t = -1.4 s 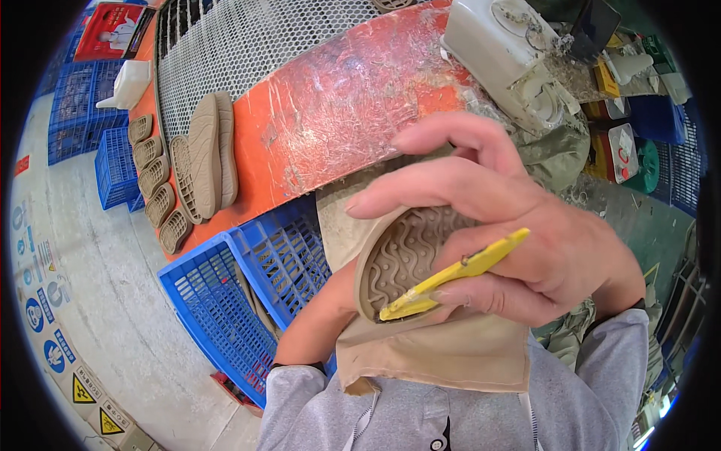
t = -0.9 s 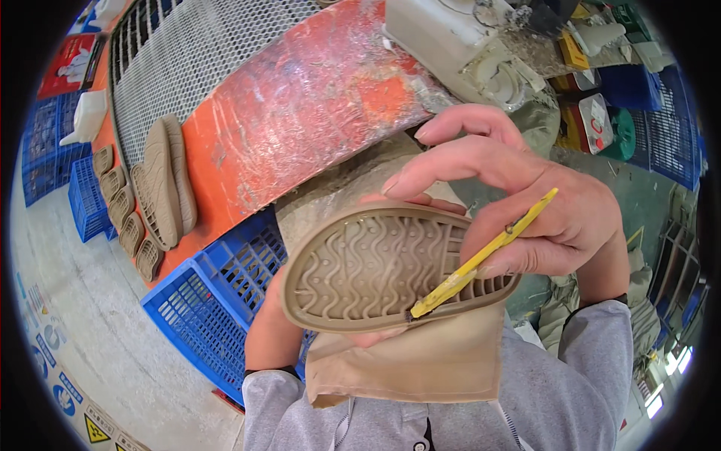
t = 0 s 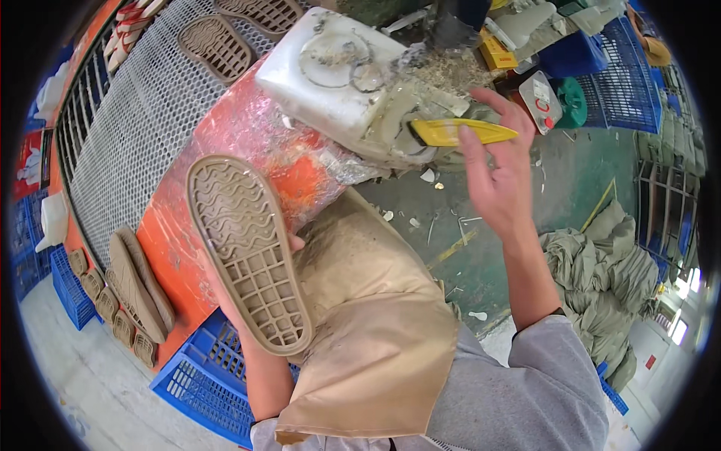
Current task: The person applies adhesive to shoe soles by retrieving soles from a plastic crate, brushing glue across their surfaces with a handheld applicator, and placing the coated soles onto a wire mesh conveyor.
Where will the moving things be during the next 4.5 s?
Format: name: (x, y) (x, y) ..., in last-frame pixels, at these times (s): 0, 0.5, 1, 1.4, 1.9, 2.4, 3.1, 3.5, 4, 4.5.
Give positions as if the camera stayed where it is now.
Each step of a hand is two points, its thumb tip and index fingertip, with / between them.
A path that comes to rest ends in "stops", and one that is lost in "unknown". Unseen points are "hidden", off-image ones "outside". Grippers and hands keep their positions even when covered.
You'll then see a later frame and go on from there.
tan rubber shoe sole: (250, 255) (290, 250) (264, 264) (290, 293) (329, 349) (319, 308) (295, 268) (168, 103) (150, 93) (150, 93)
yellow glue brush: (462, 133) (335, 241) (341, 317) (329, 363) (352, 369) (413, 235) (364, 346) (383, 295) (369, 277) (366, 288)
left hand: (200, 266)/(228, 209) (223, 256)/(269, 207) (223, 270)/(262, 212) (227, 276)/(258, 223) (322, 304)/(365, 284) (287, 261)/(343, 255) (259, 242)/(288, 232) (133, 100)/(158, 87) (148, 165)/(173, 128) (134, 320)/(120, 292)
right hand: (471, 136)/(463, 128) (351, 239)/(328, 246) (345, 317)/(331, 308) (327, 361)/(323, 360) (355, 377)/(346, 363) (417, 243)/(395, 225) (388, 329)/(352, 329) (397, 303)/(365, 285) (387, 287)/(352, 269) (381, 295)/(351, 288)

